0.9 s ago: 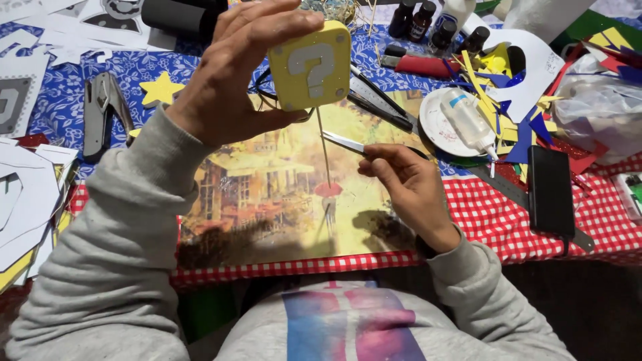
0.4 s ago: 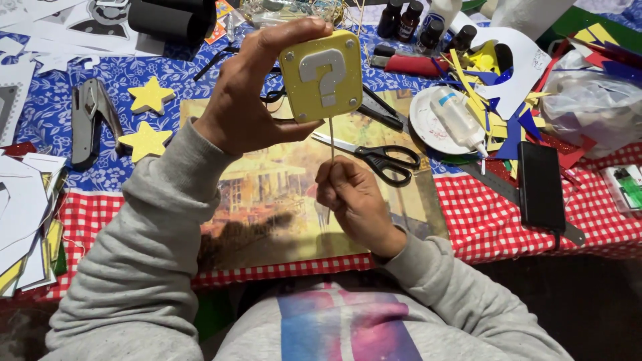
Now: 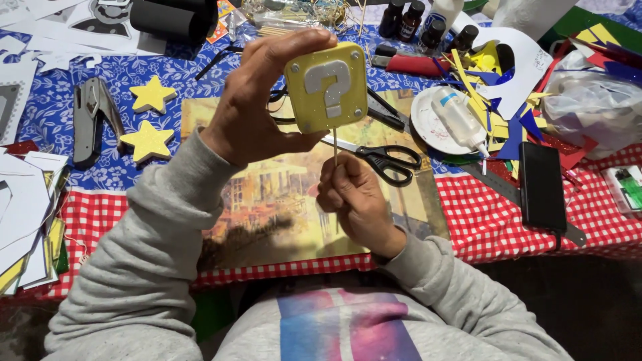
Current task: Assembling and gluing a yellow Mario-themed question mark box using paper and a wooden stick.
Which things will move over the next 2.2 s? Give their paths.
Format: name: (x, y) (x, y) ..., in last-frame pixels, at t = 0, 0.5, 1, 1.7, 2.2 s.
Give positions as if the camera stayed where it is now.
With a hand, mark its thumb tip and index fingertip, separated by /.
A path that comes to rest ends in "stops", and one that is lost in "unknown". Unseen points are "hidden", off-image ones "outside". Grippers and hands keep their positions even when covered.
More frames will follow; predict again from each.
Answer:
yellow question mark box on a wooden stick: (327, 88) (332, 103) (337, 116) (335, 144) (330, 145)
left hand: (324, 124)/(321, 44) (324, 140)/(330, 59) (331, 153)/(336, 74) (322, 185)/(332, 90) (321, 189)/(328, 84)
right hand: (337, 172)/(328, 179) (339, 176)/(332, 180) (337, 185)/(341, 191) (347, 174)/(377, 95) (340, 184)/(368, 103)

